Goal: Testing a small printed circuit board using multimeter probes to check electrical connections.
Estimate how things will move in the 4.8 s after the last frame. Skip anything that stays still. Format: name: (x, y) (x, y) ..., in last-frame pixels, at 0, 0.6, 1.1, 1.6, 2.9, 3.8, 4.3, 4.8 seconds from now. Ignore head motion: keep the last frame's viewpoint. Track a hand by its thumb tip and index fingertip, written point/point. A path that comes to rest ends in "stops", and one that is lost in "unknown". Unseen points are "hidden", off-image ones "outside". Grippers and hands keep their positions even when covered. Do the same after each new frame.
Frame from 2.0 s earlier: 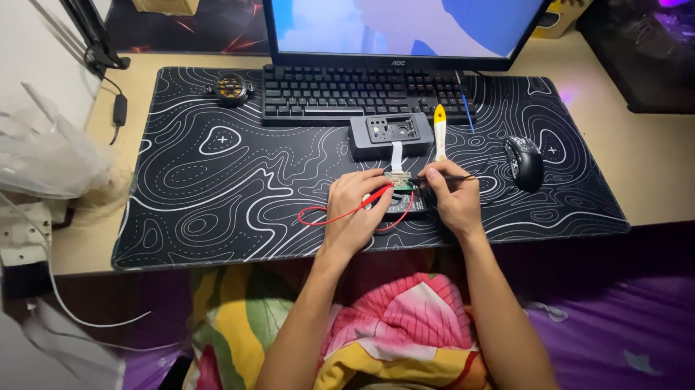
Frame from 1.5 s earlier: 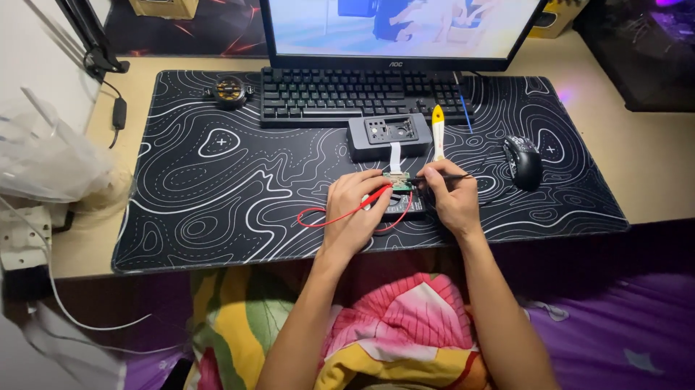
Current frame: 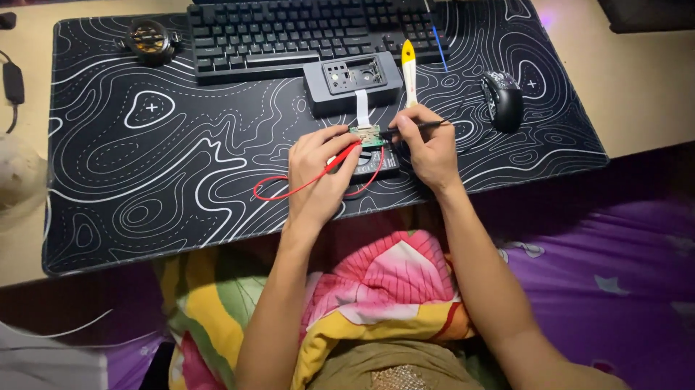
red multimeter probe: (341, 157) (341, 157) (343, 155) (343, 155) (340, 116) (347, 111) (354, 113) (366, 113)
black multimeter probe: (410, 129) (405, 128) (404, 131) (402, 131) (397, 118) stops
left hand: (358, 149)/(360, 142) (358, 149)/(360, 141) (359, 148)/(360, 140) (359, 150)/(360, 141) (364, 130)/(359, 123) (370, 115)/(358, 122) (359, 124)/(355, 125) (367, 129)/(364, 118)
right hand: (399, 114)/(390, 125) (390, 121)/(381, 125) (387, 121)/(379, 123) (385, 121)/(377, 124) (376, 117)/(372, 123) stops

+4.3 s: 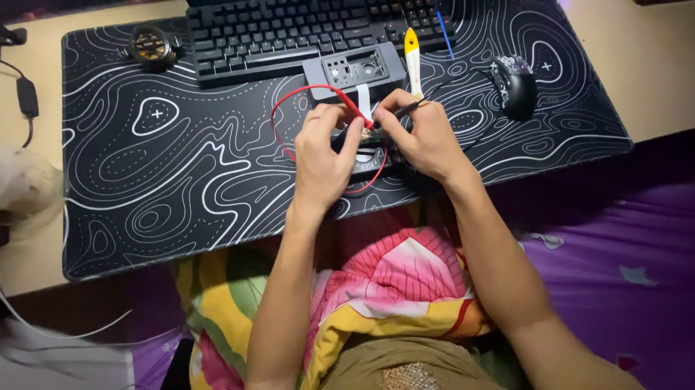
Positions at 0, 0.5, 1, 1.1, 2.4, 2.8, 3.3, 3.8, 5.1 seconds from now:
red multimeter probe: (353, 107) (366, 107) (369, 102) (364, 106) (378, 99) (385, 102) (390, 105) (393, 110) (391, 117)
plastic drink cup with straw in a clear bag: (24, 186) (24, 186) (24, 186) (24, 186) (24, 186) (24, 186) (22, 254) (20, 300) (420, 371)
left hand: (358, 119)/(355, 119) (368, 123)/(364, 112) (367, 122)/(368, 110) (366, 124)/(366, 110) (340, 149)/(337, 126) (9, 128)/outside unknown
right hand: (376, 111)/(376, 117) (376, 111)/(376, 117) (376, 110)/(378, 115) (375, 111)/(379, 116) (370, 110)/(375, 111) (377, 111)/(382, 112) (379, 115)/(384, 115) (384, 114)/(387, 114) (389, 115)/(393, 117)

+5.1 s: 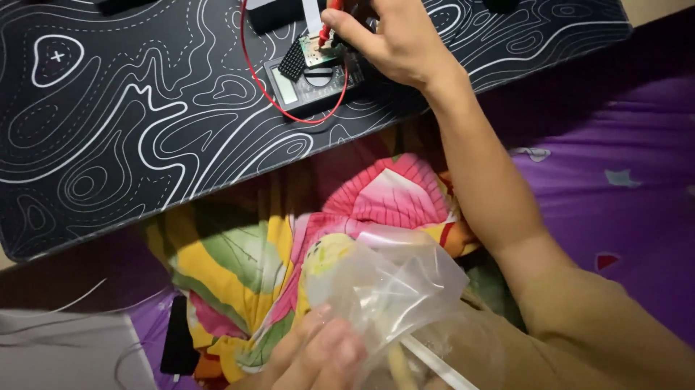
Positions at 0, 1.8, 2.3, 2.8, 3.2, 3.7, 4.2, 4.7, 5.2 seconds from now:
red multimeter probe: (330, 16) (344, 10) (340, 10) (341, 11) (339, 13) (342, 6) (309, 20) (296, 31) (283, 58)
black multimeter probe: (355, 16) (365, 20) (361, 19) (362, 17) (362, 21) (364, 13) (326, 31) (338, 33) (372, 14)
plastic drink cup with straw in a clear bag: (391, 298) hidden outside outside outside outside outside stops
right hand: (327, 14)/(334, 18) (330, 22)/(340, 26) (326, 19)/(334, 24) (327, 22)/(336, 25) (327, 23)/(334, 25) (330, 16)/(336, 15) (316, 41)/(309, 25) (318, 45)/(314, 31) (343, 22)/(341, 19)

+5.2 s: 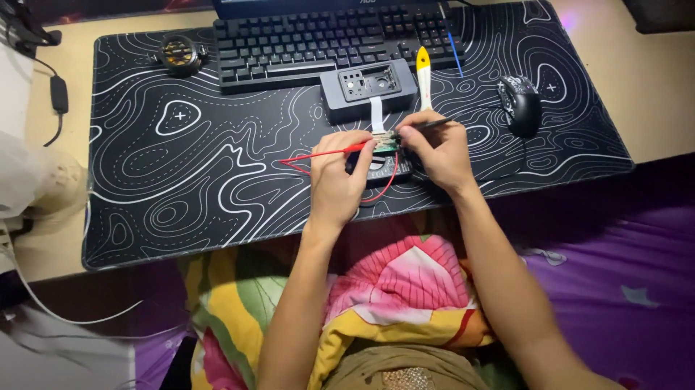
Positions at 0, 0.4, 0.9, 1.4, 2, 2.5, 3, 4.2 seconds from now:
red multimeter probe: (353, 147) (351, 148) (360, 158) stops
left hand: (374, 143)/(373, 140) (370, 143)/(369, 140) (380, 155)/(375, 146) stops

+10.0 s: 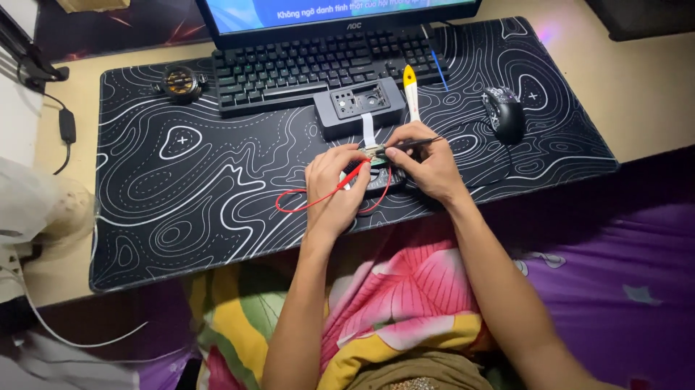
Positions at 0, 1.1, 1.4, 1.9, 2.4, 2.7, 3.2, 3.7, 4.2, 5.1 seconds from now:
black multimeter probe: (412, 145) (412, 145) (412, 144) (410, 146) (411, 146) (411, 145) (408, 147) (411, 146) (411, 116) (416, 132)
right hand: (387, 149)/(387, 142) (387, 150)/(386, 142) (387, 150)/(386, 142) (385, 151)/(385, 144) (386, 150)/(385, 144) (386, 151)/(386, 144) (386, 151)/(385, 145) (387, 152)/(387, 145) (395, 119)/(389, 107) (400, 126)/(387, 105)

